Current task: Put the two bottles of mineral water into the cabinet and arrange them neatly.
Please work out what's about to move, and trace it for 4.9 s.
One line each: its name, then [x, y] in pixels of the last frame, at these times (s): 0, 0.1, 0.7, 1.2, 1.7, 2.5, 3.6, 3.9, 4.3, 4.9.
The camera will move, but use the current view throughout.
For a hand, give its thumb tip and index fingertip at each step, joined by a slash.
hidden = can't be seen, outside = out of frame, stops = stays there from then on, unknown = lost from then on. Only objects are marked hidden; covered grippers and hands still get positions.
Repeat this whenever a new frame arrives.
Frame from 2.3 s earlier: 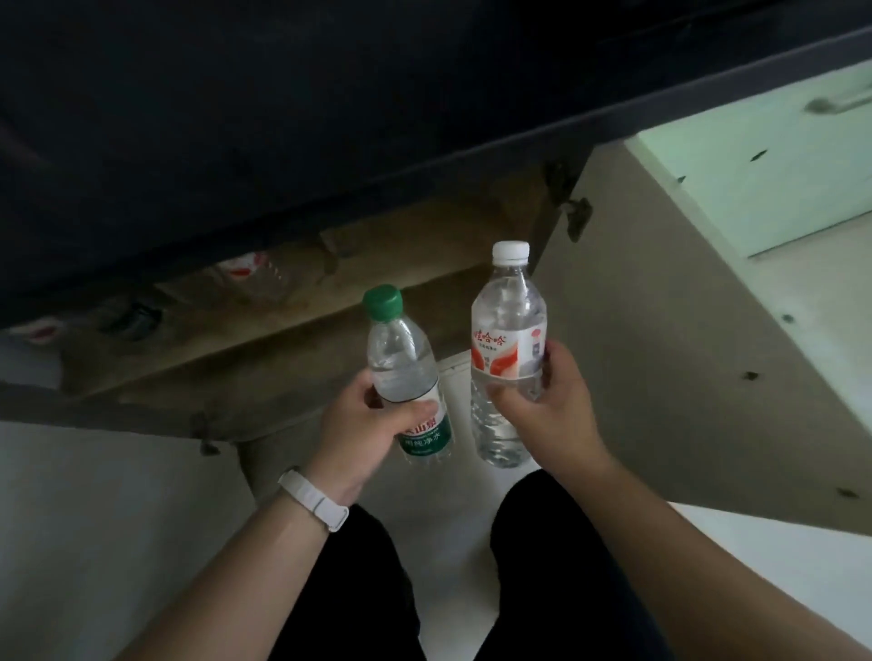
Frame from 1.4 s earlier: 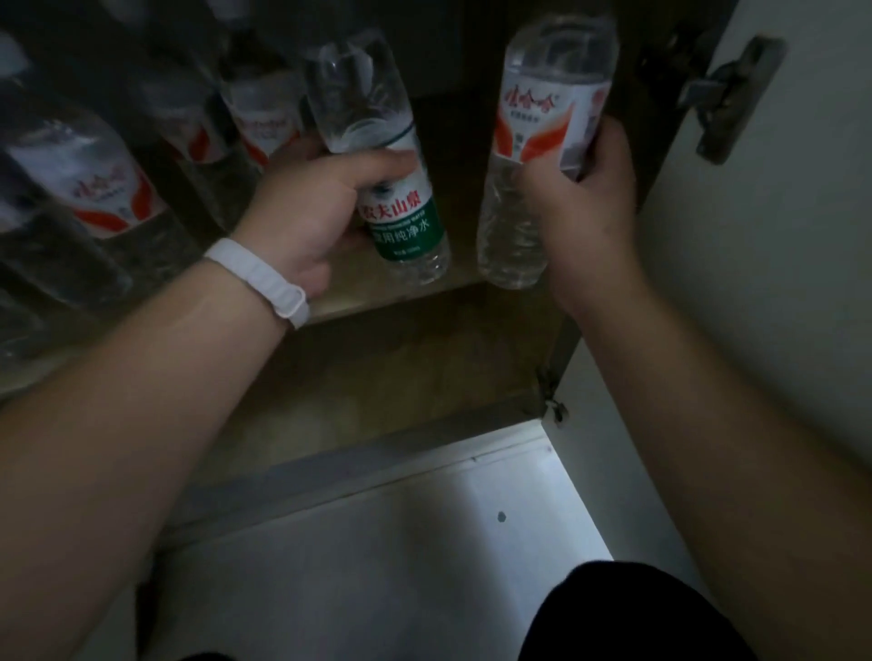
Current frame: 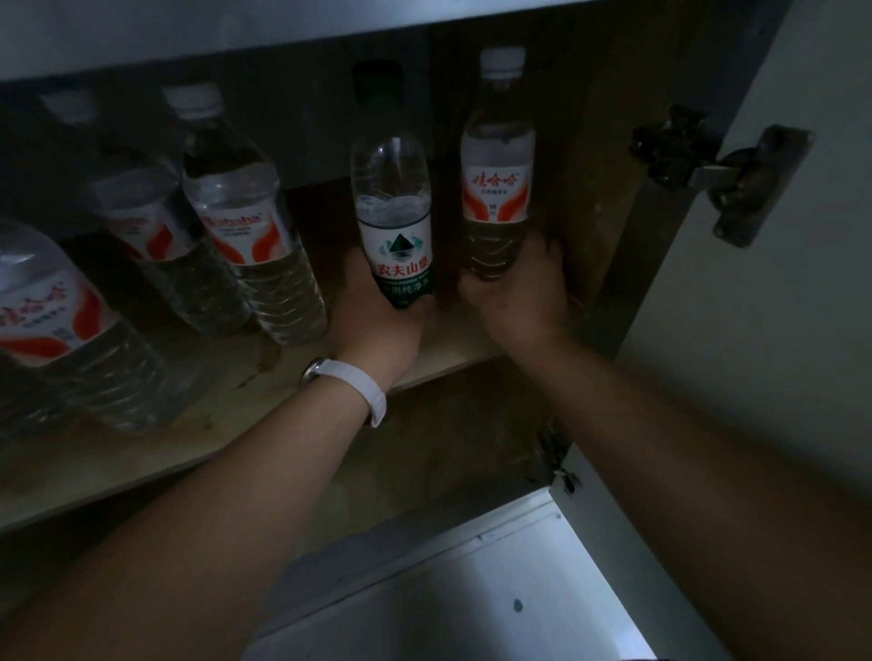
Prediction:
green-capped Nongfu Spring bottle: [392, 207] [400, 199] [415, 173] [422, 188] stops
red-label Wahaha bottle: [496, 184] [494, 175] [489, 157] [490, 169] stops
red-label Wahaha bottle: [248, 229] [248, 229] [248, 229] [248, 229] [241, 221] [322, 203] [341, 192] [345, 199] stops
red-label Wahaha bottle: [150, 225] [150, 225] [150, 225] [150, 225] [147, 230] [199, 222] [238, 217] stops
red-label Wahaha bottle: [61, 320] [61, 320] [61, 320] [61, 320] [61, 320] [61, 320] [61, 320] [61, 320] [61, 320] [53, 301]
left hand: [433, 293]/[378, 244] [434, 281]/[381, 233] [444, 257]/[396, 212] [406, 306]/[369, 247] [217, 272]/[167, 246] [232, 265]/[178, 247] [302, 287]/[232, 255] [258, 380]/[210, 333] outside [20, 339]/outside
right hand: [461, 275]/[507, 225] [459, 274]/[503, 221] [458, 254]/[490, 214] [484, 243]/[501, 212] [245, 305]/[262, 264] [302, 291]/[336, 237] [327, 282]/[328, 247] [336, 269]/[336, 250] [89, 400]/[118, 317] [59, 385]/[124, 322]

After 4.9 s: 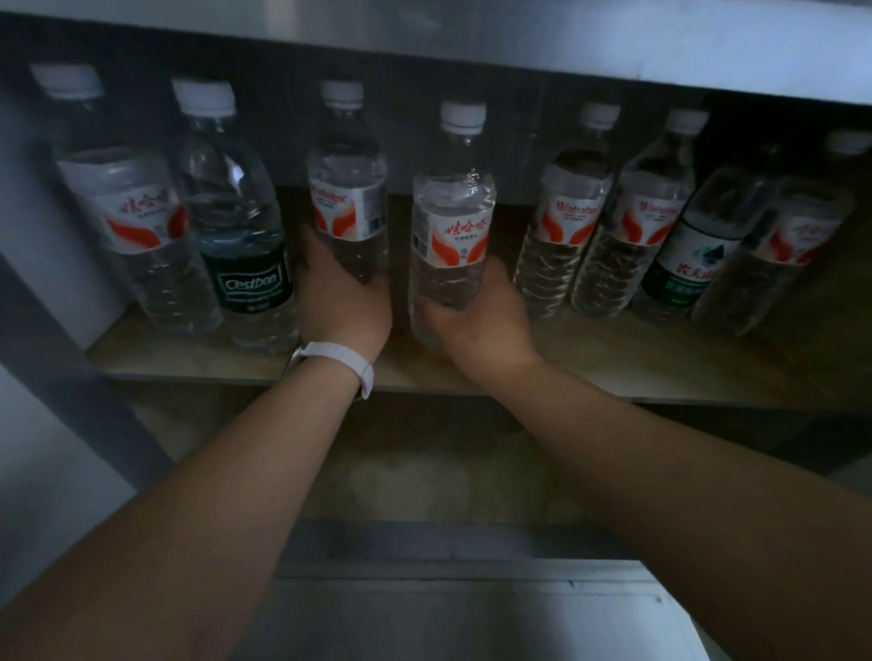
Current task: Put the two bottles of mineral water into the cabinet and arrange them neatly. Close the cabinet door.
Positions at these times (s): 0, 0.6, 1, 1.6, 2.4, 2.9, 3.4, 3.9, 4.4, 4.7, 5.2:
red-label Wahaha bottle: [451, 232] [480, 207] [481, 204] [479, 205] [479, 205] [479, 205] [479, 205] [479, 205] [479, 205] [479, 205] hidden
red-label Wahaha bottle: [347, 204] [395, 198] [402, 196] [402, 199] [402, 199] [402, 199] [402, 199] [402, 199] [402, 199] [402, 199] hidden
dark green-label C'estbon bottle: [238, 229] [238, 229] [238, 229] [238, 229] [234, 224] [286, 205] [314, 191] [304, 187] [319, 195] [319, 195] hidden
red-label Wahaha bottle: [134, 211] [134, 211] [134, 211] [134, 211] [140, 207] [185, 193] [224, 178] [208, 183] [219, 188] [219, 188] hidden
left hand: [386, 251]/[311, 218] [422, 247]/[374, 225] [431, 262]/[376, 227] [381, 306]/[343, 258] [190, 252]/[114, 245] [225, 251]/[186, 236] [274, 245]/[238, 230] [251, 242]/[234, 240] [330, 387]/[307, 345] [389, 468]/[365, 413] outside/[383, 544]
right hand: [417, 293]/[458, 264] [439, 259]/[473, 246] [441, 264]/[481, 241] [410, 292]/[467, 236] [218, 325]/[260, 264] [269, 275]/[319, 242] [291, 254]/[344, 230] [286, 278]/[335, 230] [379, 370]/[393, 325] [468, 423]/[475, 396] outside

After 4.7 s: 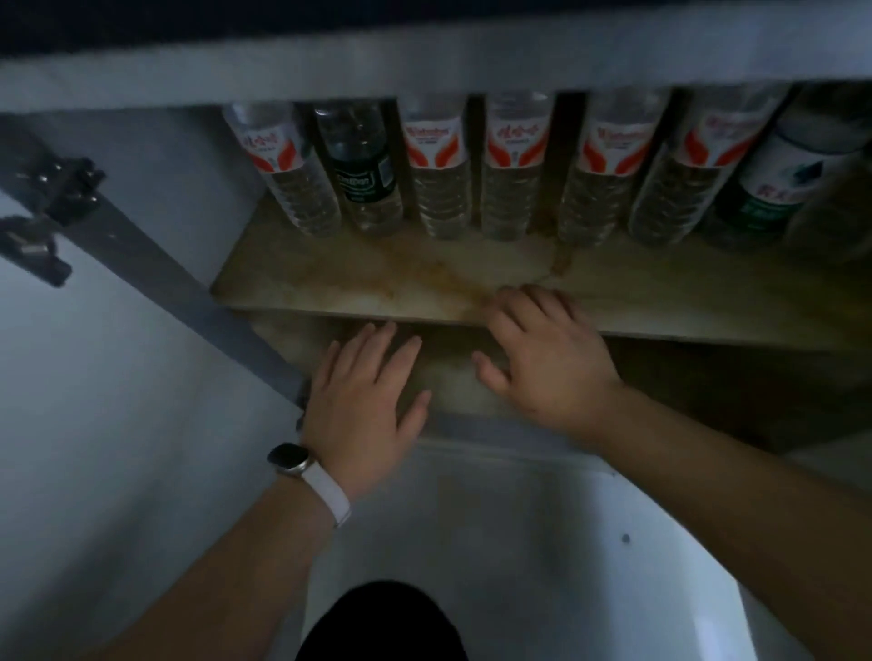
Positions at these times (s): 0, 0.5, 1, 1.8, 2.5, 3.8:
pale green left-hinged cabinet door: [109, 450] [109, 450] [109, 450] outside [14, 465] [48, 49]
left hand: [420, 389]/[405, 344] [361, 585]/[357, 466] outside outside unknown
right hand: [484, 359]/[501, 331] [843, 549]/[824, 474] unknown

